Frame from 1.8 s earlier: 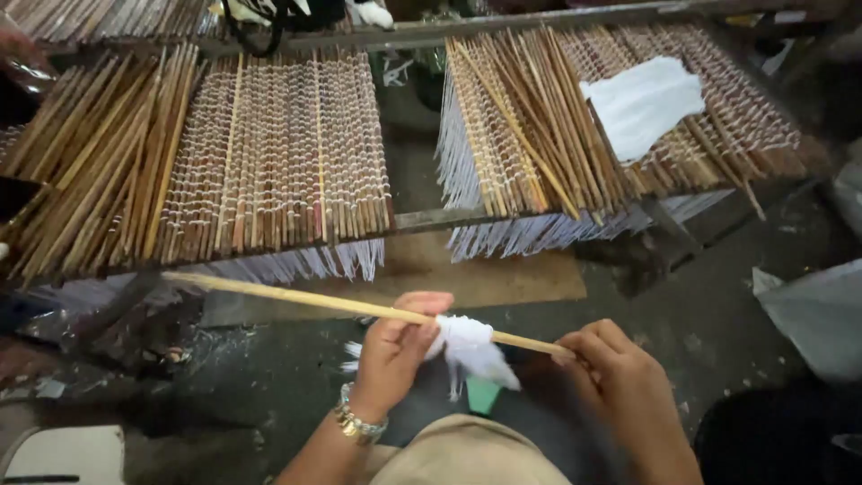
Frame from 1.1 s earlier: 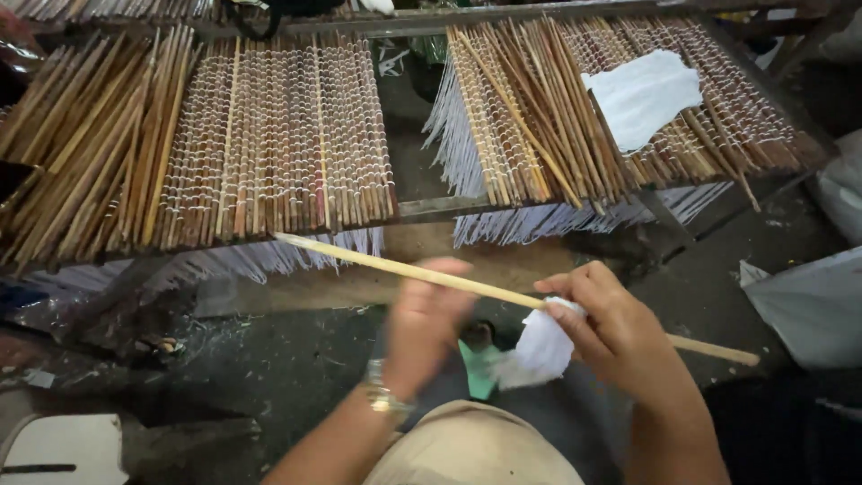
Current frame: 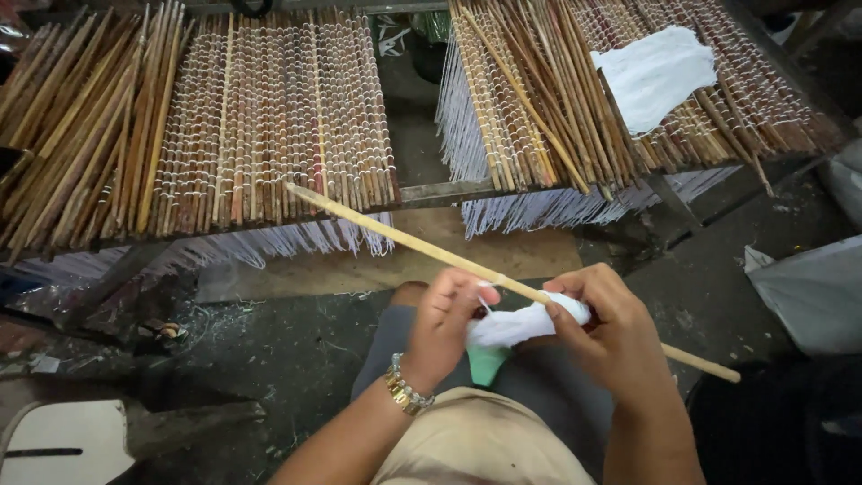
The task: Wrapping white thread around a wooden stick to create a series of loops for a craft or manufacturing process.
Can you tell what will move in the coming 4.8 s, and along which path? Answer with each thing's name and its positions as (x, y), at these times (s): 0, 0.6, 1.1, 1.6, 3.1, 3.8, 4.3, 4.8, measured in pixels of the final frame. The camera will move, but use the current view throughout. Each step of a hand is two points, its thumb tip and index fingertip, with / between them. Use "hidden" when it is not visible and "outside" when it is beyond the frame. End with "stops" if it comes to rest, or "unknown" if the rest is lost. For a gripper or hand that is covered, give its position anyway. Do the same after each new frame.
long pale wooden stick: (512, 284) (514, 282) (503, 287) (512, 283) (516, 283) (505, 280) (530, 292) (543, 288)
left hand: (473, 283)/(489, 295) (500, 299)/(507, 297) (525, 316)/(523, 309) (496, 294)/(500, 294) (505, 294)/(513, 293) (524, 310)/(528, 318) (518, 305)/(524, 306) (447, 270)/(458, 276)
right hand: (551, 304)/(551, 299) (551, 306)/(544, 292) (555, 297)/(542, 298) (545, 304)/(550, 304) (551, 295)/(550, 296) (543, 302)/(539, 295) (549, 299)/(555, 288) (590, 297)/(573, 299)

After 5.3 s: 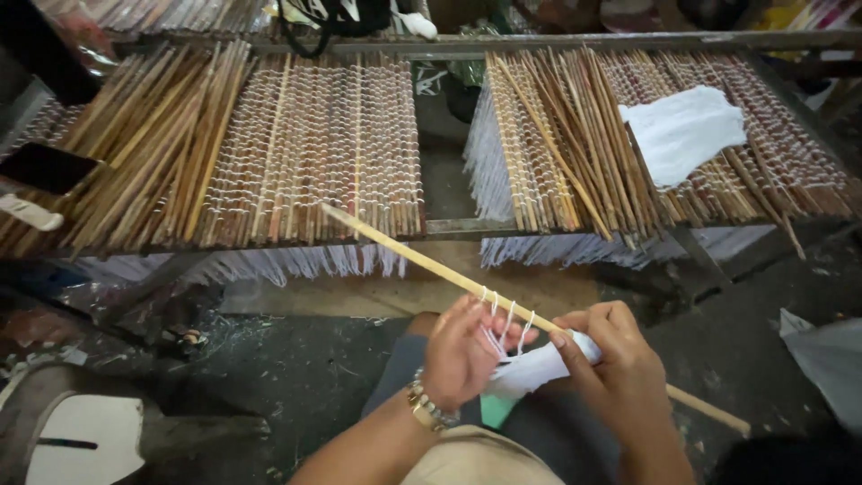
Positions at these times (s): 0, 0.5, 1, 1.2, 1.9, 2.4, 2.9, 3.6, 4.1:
long pale wooden stick: (535, 319) (575, 318) (584, 302) (580, 295) (602, 269) (577, 304) (576, 311) (532, 319) (522, 310)
bundle of white threads: (545, 362) (568, 358) (587, 361) (571, 359) (612, 353) (586, 365) (583, 372) (570, 364) (560, 369)
left hand: (484, 306)/(485, 326) (405, 262)/(408, 278) (424, 262)/(429, 283) (416, 264)/(424, 284) (506, 333)/(511, 326) (485, 274)/(484, 264) (479, 276)/(480, 265) (567, 356)/(571, 352) (568, 353)/(565, 352)
right hand: (558, 337)/(561, 325) (595, 335)/(597, 324) (619, 321)/(621, 307) (616, 323)/(620, 305) (654, 299)/(658, 283) (618, 329)/(622, 315) (622, 338)/(621, 322) (616, 345)/(598, 340) (590, 342)/(604, 368)

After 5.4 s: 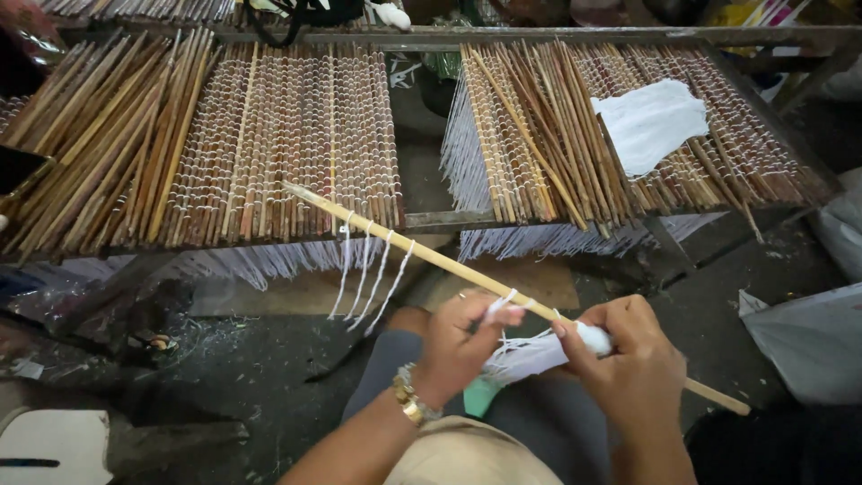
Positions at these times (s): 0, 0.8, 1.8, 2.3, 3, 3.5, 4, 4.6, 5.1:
long pale wooden stick: (515, 296) (509, 294) (577, 249) (559, 275) (552, 276) (520, 303) (429, 262) (417, 252) (414, 246)
bundle of white threads: (550, 350) (533, 355) (599, 349) (582, 352) (572, 347) (538, 350) (532, 364) (545, 349) (538, 353)
left hand: (514, 312)/(521, 322) (472, 282)/(472, 313) (430, 325)/(430, 335) (463, 272)/(490, 236) (493, 287)/(517, 253) (527, 309)/(536, 294) (533, 338)/(535, 335) (539, 334)/(546, 335) (525, 318)/(527, 318)
right hand: (563, 324)/(582, 331) (558, 326)/(544, 302) (649, 288)/(646, 270) (627, 307)/(629, 287) (611, 312)/(611, 292) (554, 336)/(556, 308) (574, 327)/(568, 341) (560, 327)/(564, 320) (575, 320)/(558, 312)

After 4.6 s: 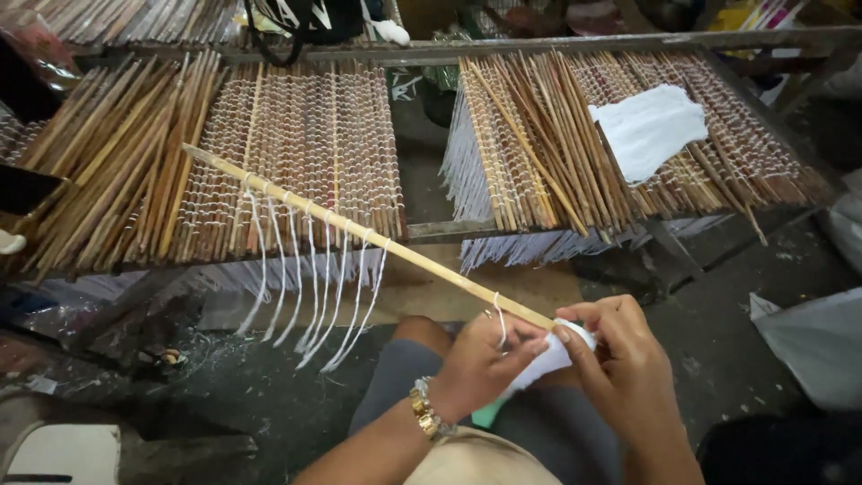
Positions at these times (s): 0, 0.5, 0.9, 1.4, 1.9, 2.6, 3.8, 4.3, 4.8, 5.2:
long pale wooden stick: (420, 261) (417, 255) (412, 256) (428, 254) (433, 263) (425, 245) (470, 240) (380, 227) (386, 231) (390, 225)
bundle of white threads: (550, 354) (543, 359) (543, 349) (538, 363) (538, 363) (543, 355) (581, 337) (543, 352) (552, 347) (545, 363)
left hand: (543, 340)/(550, 341) (528, 324)/(531, 324) (549, 356)/(533, 336) (489, 301)/(496, 314) (499, 313)/(508, 318) (463, 280)/(467, 303) (515, 322)/(524, 323) (549, 348)/(541, 329) (542, 332)/(546, 340) (550, 335)/(559, 338)
right hand: (564, 332)/(567, 325) (577, 325)/(561, 317) (577, 328)/(558, 316) (568, 332)/(579, 336) (592, 336)/(565, 313) (559, 328)/(557, 308) (609, 314)/(596, 285) (581, 329)/(562, 314) (557, 331)/(563, 327) (578, 326)/(567, 330)

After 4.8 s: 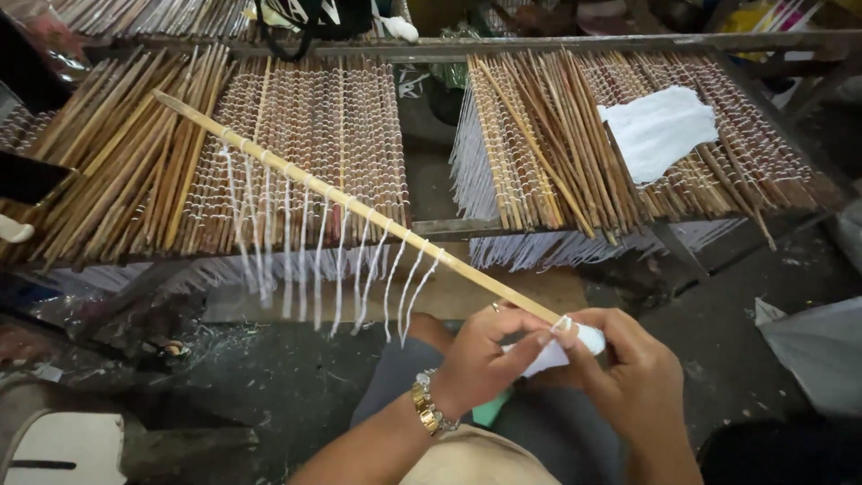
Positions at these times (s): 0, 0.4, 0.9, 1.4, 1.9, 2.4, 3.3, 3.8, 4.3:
long pale wooden stick: (393, 228) (397, 221) (403, 210) (397, 200) (397, 219) (411, 224) (450, 221) (448, 206) (338, 184)
bundle of white threads: (558, 349) (550, 364) (552, 348) (562, 344) (550, 349) (553, 350) (565, 329) (569, 328) (556, 342)
left hand: (548, 333)/(552, 341) (557, 336)/(565, 340) (539, 314)/(558, 321) (554, 335)/(566, 330) (526, 311)/(539, 319) (486, 288)/(498, 295) (458, 277)/(475, 311) (526, 331)/(536, 329) (561, 335)/(552, 316)
right hand: (564, 333)/(570, 328) (585, 328)/(573, 332) (597, 322)/(576, 314) (576, 328)/(578, 316) (576, 330)/(576, 316) (589, 328)/(587, 331) (599, 303)/(604, 296) (609, 302)/(605, 289) (598, 316)/(578, 300)

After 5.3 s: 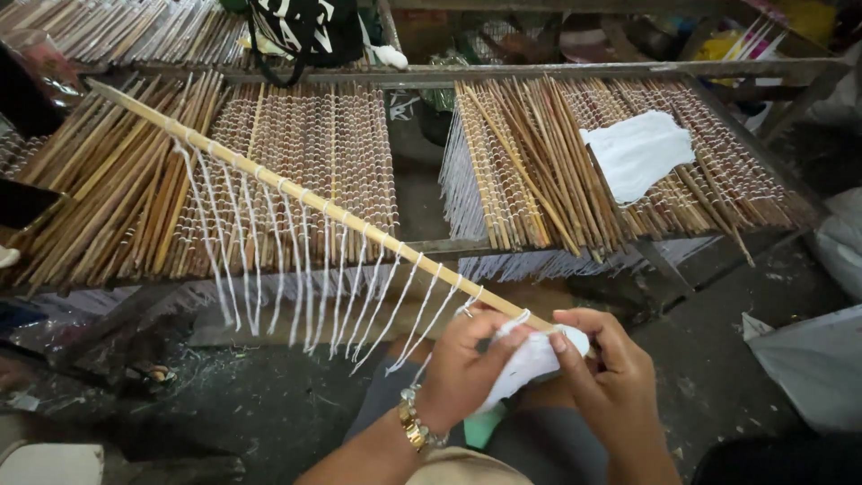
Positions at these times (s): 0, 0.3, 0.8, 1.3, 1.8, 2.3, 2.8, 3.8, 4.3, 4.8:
long pale wooden stick: (343, 217) (354, 246) (229, 284) (219, 296) (274, 281) (288, 219) (317, 238) (318, 220) stops
bundle of white threads: (533, 357) (537, 359) (630, 375) (644, 480) (569, 459) stops
left hand: (522, 331)/(533, 333) (520, 339)/(528, 312) (387, 304)/(408, 306) (383, 314)/(398, 310) (490, 341)/(506, 337) (520, 348)/(526, 347) (496, 328)/(512, 330) (516, 335)/(523, 354) (523, 352)/(524, 358) (520, 342)/(530, 342)
right hand: (560, 341)/(558, 320) (559, 341)/(549, 334) (756, 394)/(757, 381) (567, 435)/(567, 419) (569, 366)/(545, 345) (539, 340)/(537, 321) (540, 333)/(537, 323) stops

